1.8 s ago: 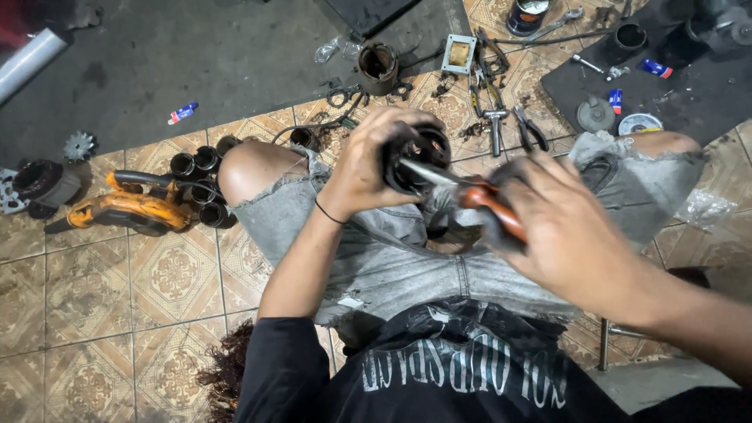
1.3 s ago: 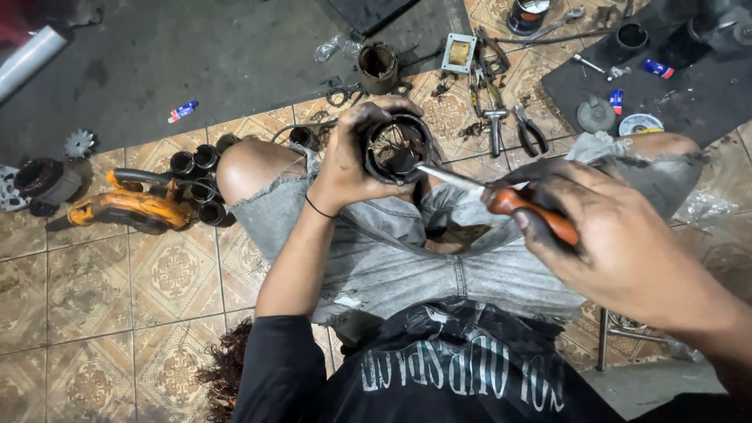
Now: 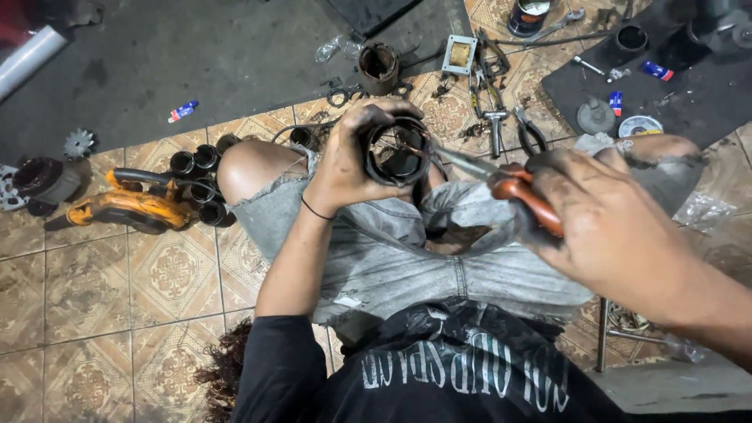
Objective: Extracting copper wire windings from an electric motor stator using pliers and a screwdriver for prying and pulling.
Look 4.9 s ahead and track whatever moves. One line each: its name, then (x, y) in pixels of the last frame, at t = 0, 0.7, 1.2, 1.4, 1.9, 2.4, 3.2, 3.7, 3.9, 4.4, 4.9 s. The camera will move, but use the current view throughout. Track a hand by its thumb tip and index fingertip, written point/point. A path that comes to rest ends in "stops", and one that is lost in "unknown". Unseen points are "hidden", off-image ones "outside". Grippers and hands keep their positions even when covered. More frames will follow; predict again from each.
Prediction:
black cylindrical motor stator: (397, 152) (390, 175) (361, 119) (344, 114) (350, 106) (285, 104) (340, 101) (327, 97) (296, 99) (323, 97) (344, 104)
orange-handled long-nose pliers: (505, 182) (517, 160) (467, 173) (437, 150) (412, 139) (490, 173) (419, 141) (444, 131) (507, 173) (557, 115) (442, 144)
left hand: (419, 182)/(388, 117) (416, 219)/(371, 139) (355, 128)/(328, 76) (321, 107)/(341, 84) (326, 92)/(347, 79) (242, 86)/(289, 77) (313, 83)/(332, 70) (292, 80)/(318, 70) (252, 84)/(286, 69) (286, 82)/(313, 72) (317, 85)/(338, 71)
right hand: (527, 222)/(536, 181) (530, 173)/(532, 171) (476, 180)/(480, 182) (450, 161)/(458, 168) (425, 139)/(417, 140) (499, 188)/(487, 184) (440, 144)/(442, 151) (455, 138)/(443, 132) (525, 186)/(507, 175) (581, 117)/(574, 121) (456, 148)/(446, 146)

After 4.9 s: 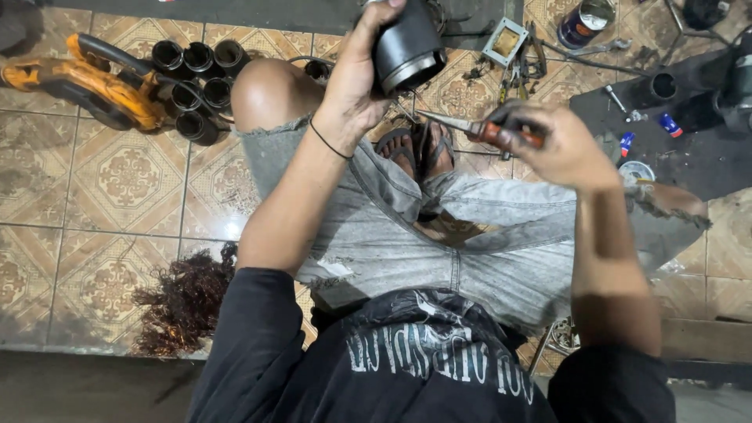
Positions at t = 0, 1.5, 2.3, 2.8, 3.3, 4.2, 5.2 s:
black cylindrical motor stator: (407, 49) (435, 66) (476, 99) (475, 107) (478, 106) stops
orange-handled long-nose pliers: (484, 132) (487, 122) (529, 160) (516, 140) (549, 204) (564, 214) (536, 175)
left hand: (392, 14)/(410, 7) (456, 90)/outside (492, 110)/(494, 84) (488, 118)/(496, 91) (483, 147)/(490, 59) (459, 138)/(506, 71) (465, 140)/(511, 71)
right hand: (497, 140)/(488, 134) (500, 136)/(490, 131) (572, 156)/(545, 156) (546, 130)/(510, 134) (580, 217)/(553, 216) (607, 228)/(562, 220) (564, 189)/(538, 192)

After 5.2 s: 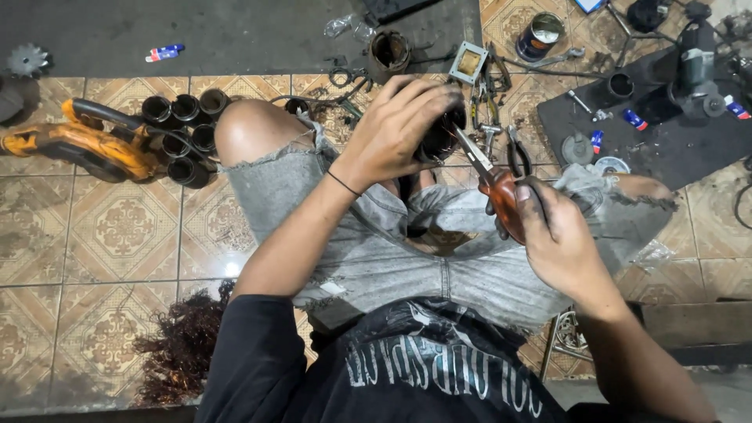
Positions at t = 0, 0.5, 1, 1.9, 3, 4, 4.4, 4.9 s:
black cylindrical motor stator: (439, 127) (436, 136) (427, 128) (439, 164) (441, 155) (366, 84) (371, 88) (365, 91)
orange-handled long-nose pliers: (496, 183) (467, 156) (491, 176) hidden (481, 212) (493, 177) (436, 152) (458, 173)
left hand: (433, 161)/(459, 97) (449, 157)/(454, 114) (426, 157)/(441, 97) (456, 209)/(427, 108) (463, 198)/(437, 94) (345, 69)/(359, 48) (342, 67)/(377, 53) (336, 70)/(375, 52)
right hand: (521, 193)/(502, 199) (483, 160)/(479, 190) (514, 178)/(528, 207) (494, 194)/(483, 175) (497, 207)/(483, 194) (510, 187)/(494, 176) (456, 165)/(447, 159) (476, 180)/(463, 172)

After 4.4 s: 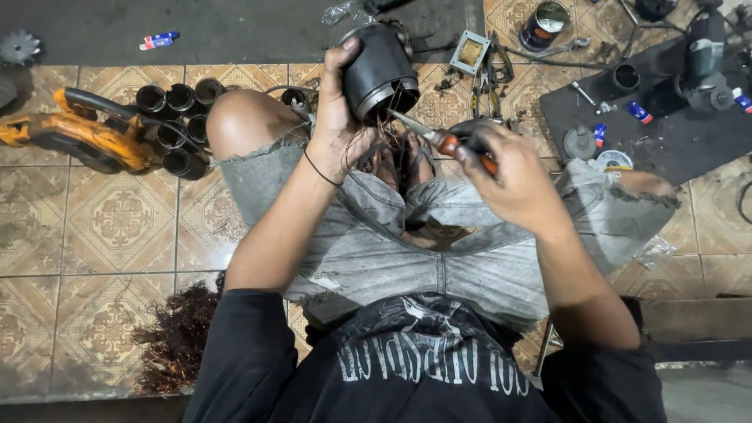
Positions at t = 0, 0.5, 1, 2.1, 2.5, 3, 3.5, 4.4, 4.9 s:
black cylindrical motor stator: (378, 73) (372, 76) (384, 84) (385, 98) (393, 129) (427, 148) (430, 140) (413, 123) (407, 116)
orange-handled long-nose pliers: (444, 142) (466, 165) (449, 173) (435, 156) (446, 181) (527, 211) (465, 167) (504, 175) (483, 209)
left hand: (349, 50)/(386, 35) (343, 52)/(384, 34) (356, 66)/(402, 43) (364, 92)/(395, 42) (415, 167)/(365, 46) (456, 176)/(428, 133) (452, 143)/(438, 129) (441, 144)/(418, 89) (430, 136)/(413, 88)
right hand: (464, 157)/(454, 150) (484, 173)/(471, 164) (459, 183)/(455, 179) (455, 158)/(442, 162) (467, 195)/(455, 187) (580, 212)/(532, 211) (505, 147)/(485, 165) (542, 174)/(504, 177) (512, 213)/(510, 247)

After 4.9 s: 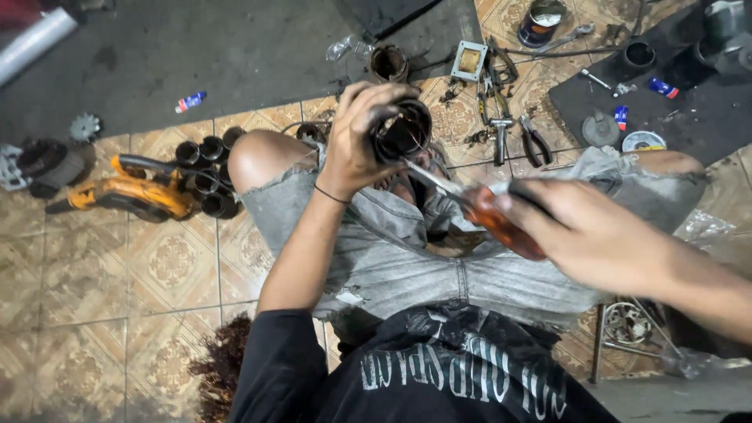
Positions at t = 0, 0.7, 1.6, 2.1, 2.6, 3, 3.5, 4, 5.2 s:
black cylindrical motor stator: (401, 129) (415, 149) (400, 130) (384, 124) (379, 117) (412, 148) (409, 144) (408, 140) (356, 98)
orange-handled long-nose pliers: (481, 203) (438, 160) (473, 189) (560, 185) (455, 177) (479, 181) (484, 185) (480, 183) (487, 155)
left hand: (428, 144)/(398, 103) (430, 185)/(424, 132) (426, 162)/(399, 94) (418, 153)/(387, 110) (393, 133)/(359, 78) (445, 185)/(382, 104) (447, 183)/(401, 130) (444, 177)/(403, 153) (323, 83)/(357, 60)
right hand: (509, 203)/(514, 237) (445, 139)/(451, 170) (498, 192)/(487, 214) (592, 191)/(555, 193) (478, 178)/(464, 174) (494, 188)/(471, 161) (500, 181)/(478, 156) (493, 170)/(470, 160) (507, 153)/(486, 170)

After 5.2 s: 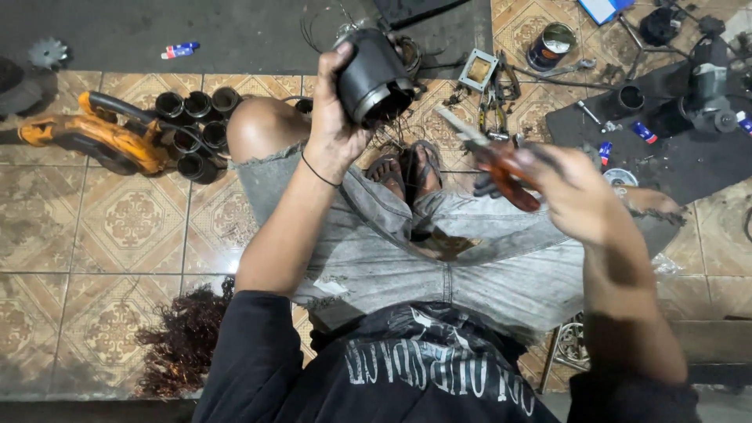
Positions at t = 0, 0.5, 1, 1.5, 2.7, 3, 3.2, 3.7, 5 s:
black cylindrical motor stator: (374, 78) (385, 84) (354, 71) (362, 69) (295, 48) (327, 55) (342, 66) (317, 59) (356, 70)
orange-handled long-nose pliers: (497, 157) (458, 146) (488, 198) (495, 129) (492, 274) (538, 165) (463, 130) (476, 223) (477, 115)
left hand: (344, 55)/(379, 38) (362, 63)/(387, 50) (316, 45)/(354, 28) (314, 37)/(373, 31) (247, 23)/(294, 4) (279, 23)/(327, 12) (300, 31)/(344, 22) (272, 29)/(315, 19) (318, 42)/(335, 16)
right hand: (518, 158)/(493, 173) (474, 149)/(479, 167) (504, 218)/(489, 206) (514, 138)/(503, 129) (518, 279)/(497, 265) (544, 180)/(532, 162) (481, 138)/(463, 128) (495, 240)/(481, 221) (498, 125)/(505, 121)

